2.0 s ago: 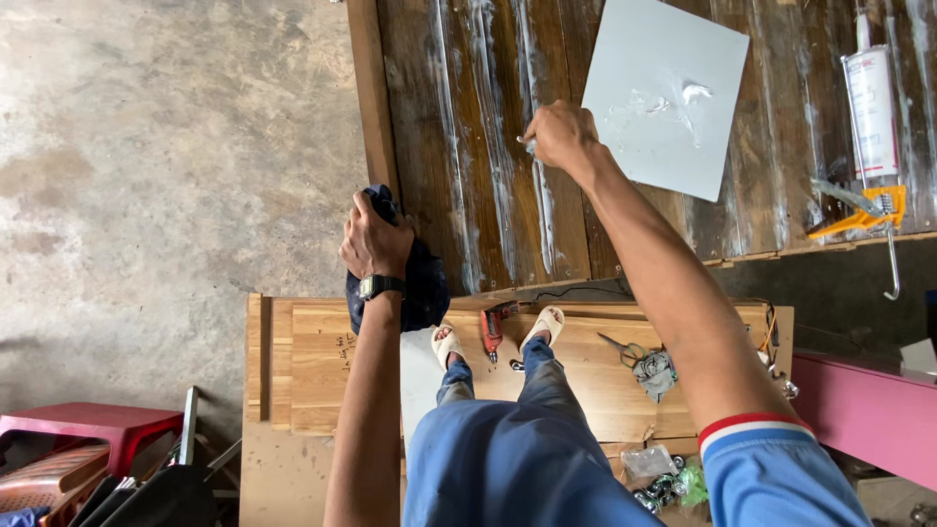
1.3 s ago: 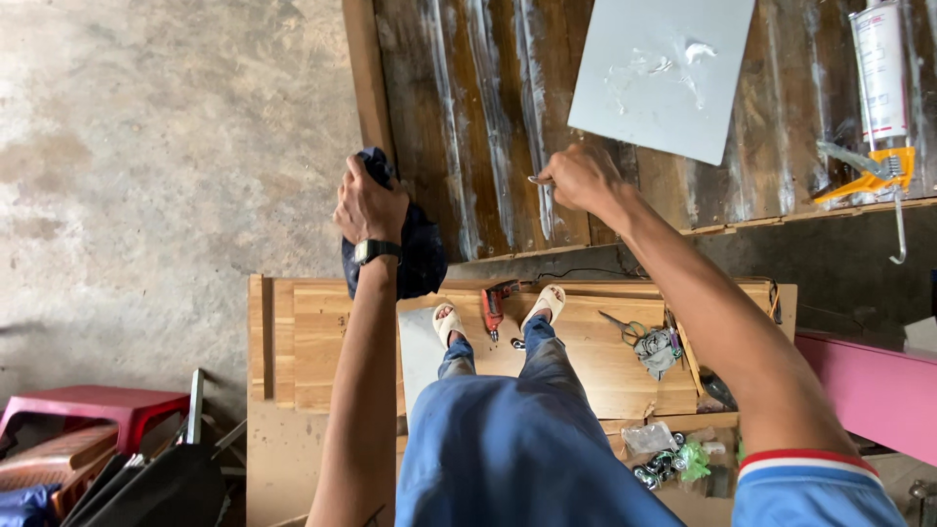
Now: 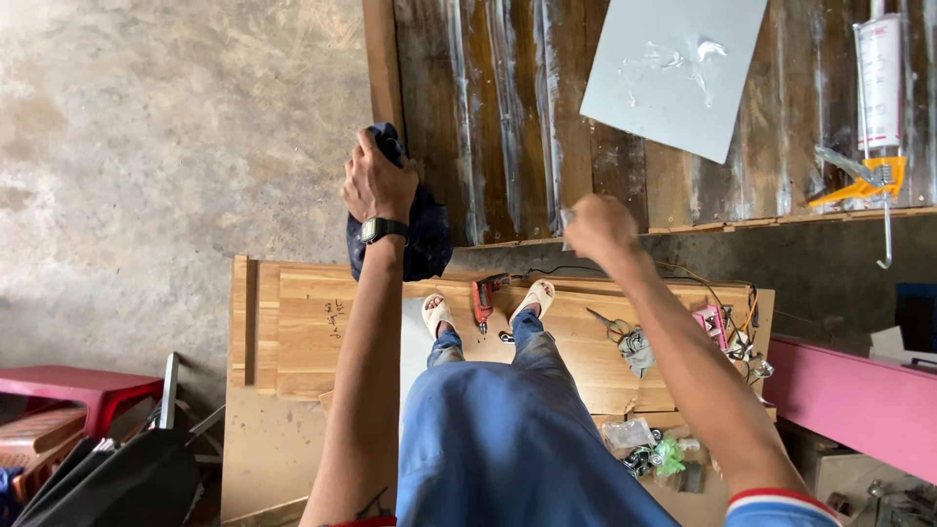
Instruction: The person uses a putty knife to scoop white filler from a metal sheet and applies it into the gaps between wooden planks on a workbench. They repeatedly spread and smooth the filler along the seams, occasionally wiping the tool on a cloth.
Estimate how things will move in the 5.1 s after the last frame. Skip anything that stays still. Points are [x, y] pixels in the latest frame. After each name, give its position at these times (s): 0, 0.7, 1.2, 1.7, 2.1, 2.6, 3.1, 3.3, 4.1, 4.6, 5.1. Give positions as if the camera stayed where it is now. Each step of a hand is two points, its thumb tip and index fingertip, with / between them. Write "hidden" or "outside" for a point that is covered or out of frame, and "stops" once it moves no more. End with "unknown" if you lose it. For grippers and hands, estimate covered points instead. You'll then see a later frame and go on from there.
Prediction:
putty knife: [568, 225] [556, 225] [556, 224] [549, 222] [551, 234] [555, 222] [551, 203] [551, 226] [557, 231] [572, 66] outside
right hand: [577, 239]/[575, 241] [558, 244]/[564, 242] [557, 257]/[549, 252] [574, 253]/[557, 226] [564, 267]/[551, 244] [578, 234]/[549, 220] [578, 204]/[552, 204] [582, 218]/[558, 227] [584, 238]/[559, 246] [585, 64]/[574, 59] outside

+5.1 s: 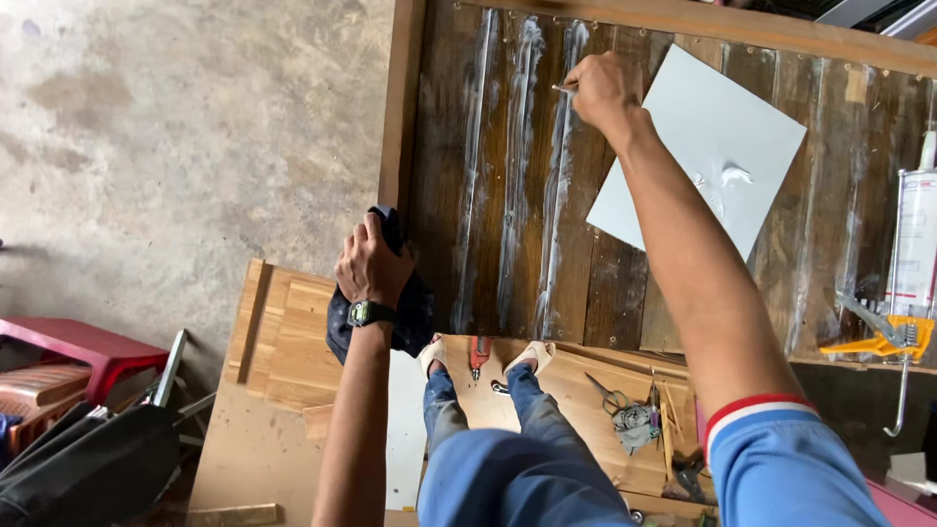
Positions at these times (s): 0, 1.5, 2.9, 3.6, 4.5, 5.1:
putty knife: [565, 89] [600, 408] [804, 291] [731, 309] [538, 322] [506, 168]
dark blue cloth: [395, 297] [385, 306] [584, 303] [560, 322] [382, 323] [440, 322]
grey metal sheet with filler: [698, 161] [698, 161] [690, 171] [667, 206] [432, 195] [434, 199]
left hand: [400, 243]/[373, 221] [373, 253]/[363, 241] [616, 244]/[586, 197] [588, 271]/[565, 271] [348, 268]/[331, 247] [454, 329]/[440, 288]
right hand: [586, 87]/[570, 93] [607, 410]/[599, 400] [811, 290]/[822, 289] [743, 300]/[746, 287] [536, 318]/[536, 303] [522, 169]/[506, 173]

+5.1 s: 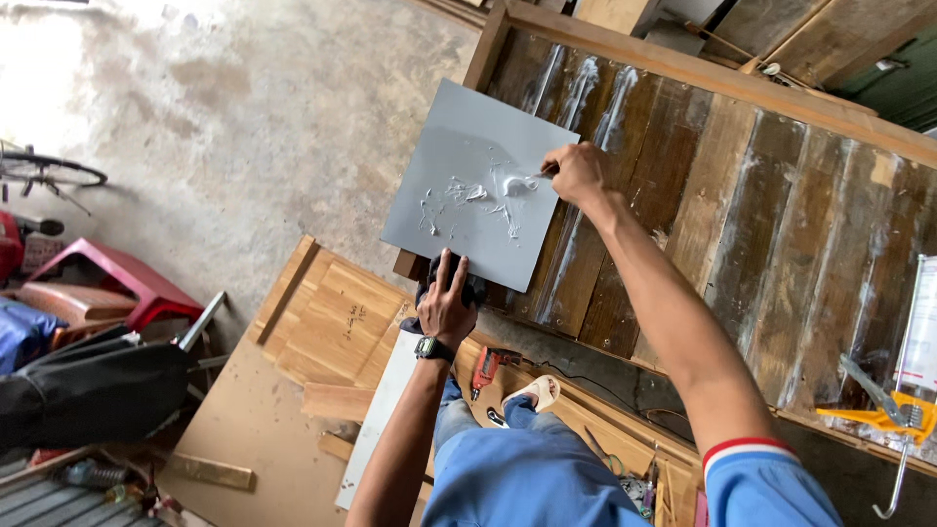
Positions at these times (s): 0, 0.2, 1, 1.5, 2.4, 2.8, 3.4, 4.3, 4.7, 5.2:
putty knife: [545, 173] [531, 177] [549, 232] [709, 123] [670, 82] [680, 76] [664, 91] [664, 108] [679, 87] [663, 105]
left hand: [468, 302]/[465, 258] [464, 302]/[465, 258] [466, 287]/[466, 263] [470, 262]/[436, 252] [462, 266]/[438, 263] [463, 266]/[441, 263] stops
right hand: [558, 176]/[543, 177] [552, 174]/[533, 174] [553, 231]/[539, 221] [703, 120]/[723, 109] [691, 81]/[670, 79] [695, 67]/[683, 65] [685, 85]/[665, 86] [680, 100]/[662, 105] [701, 78]/[680, 76] [676, 95]/[664, 95]

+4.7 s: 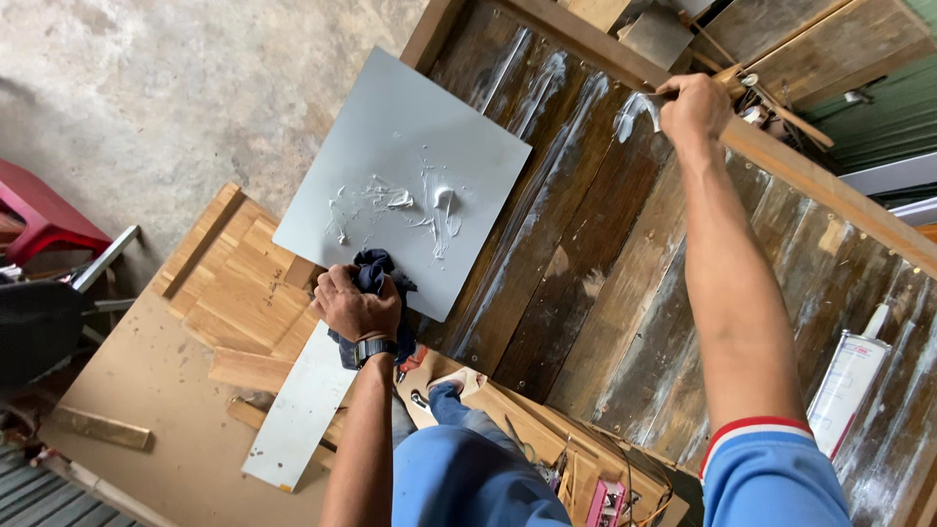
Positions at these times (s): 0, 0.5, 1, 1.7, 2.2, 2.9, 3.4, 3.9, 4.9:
putty knife: [654, 105] [634, 124] [655, 118] [630, 145] [647, 101] [628, 136] [636, 126] [612, 151] [613, 174]
right hand: [680, 100]/[658, 93] [649, 115]/[637, 112] [669, 120]/[657, 105] [645, 137]/[632, 129] [664, 101]/[649, 88] [656, 130]/[627, 126] [654, 128]/[638, 120] [633, 150]/[615, 145] [633, 177]/[611, 170]

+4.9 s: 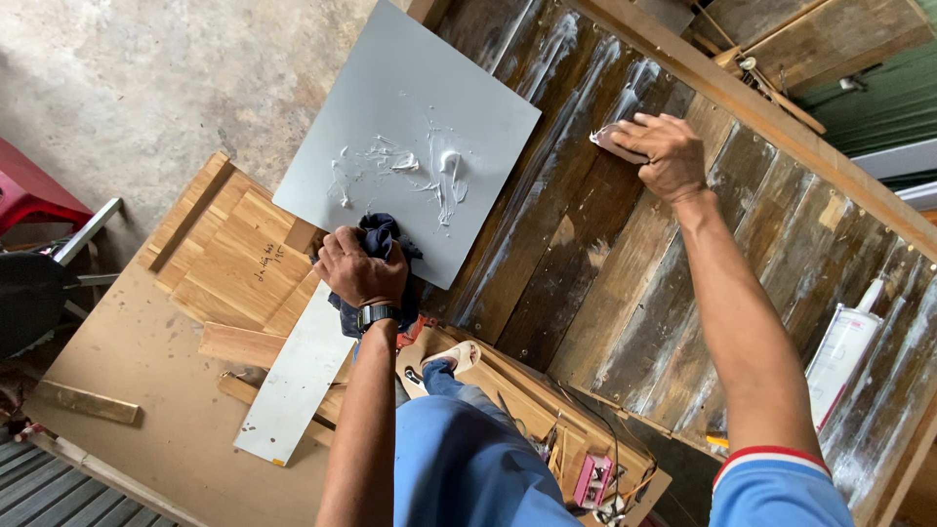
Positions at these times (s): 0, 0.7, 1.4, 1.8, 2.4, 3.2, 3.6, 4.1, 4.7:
putty knife: [618, 143] [615, 127] [613, 132] [621, 133] [610, 133] [621, 117] [621, 141] [604, 135] [577, 145]
right hand: [638, 147]/[617, 139] [656, 117]/[616, 122] [647, 122]/[611, 124] [672, 144]/[627, 132] [647, 133]/[601, 128] [653, 127]/[614, 116] [654, 147]/[612, 148] [634, 130]/[598, 122] [596, 152]/[571, 138]

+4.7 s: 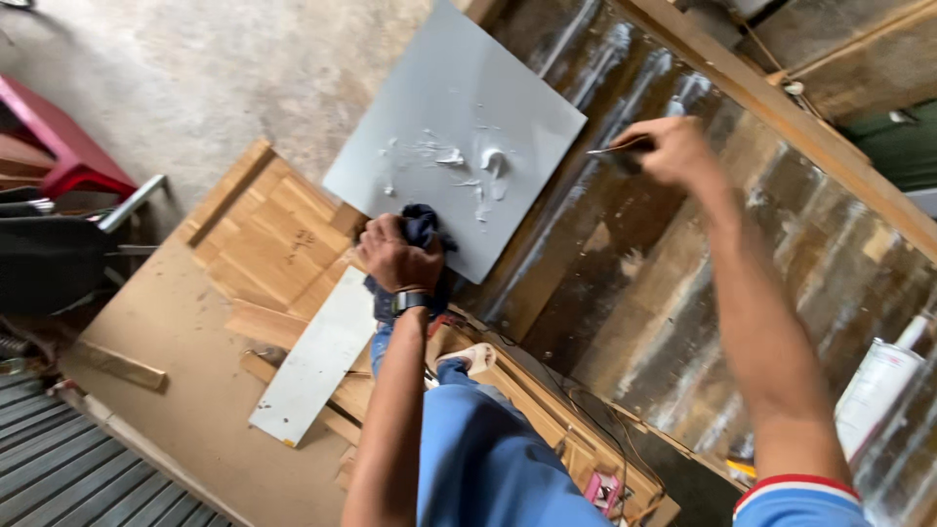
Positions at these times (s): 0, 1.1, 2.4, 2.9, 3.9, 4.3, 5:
putty knife: [619, 154] [566, 201] [685, 125] [683, 117] [691, 107] [673, 119] [686, 100]
right hand: [637, 162]/[613, 146] [579, 203]/[553, 205] [697, 112]/[685, 113] [709, 110]/[689, 96] [707, 99]/[697, 92] [698, 139]/[662, 118] [715, 92]/[696, 97]

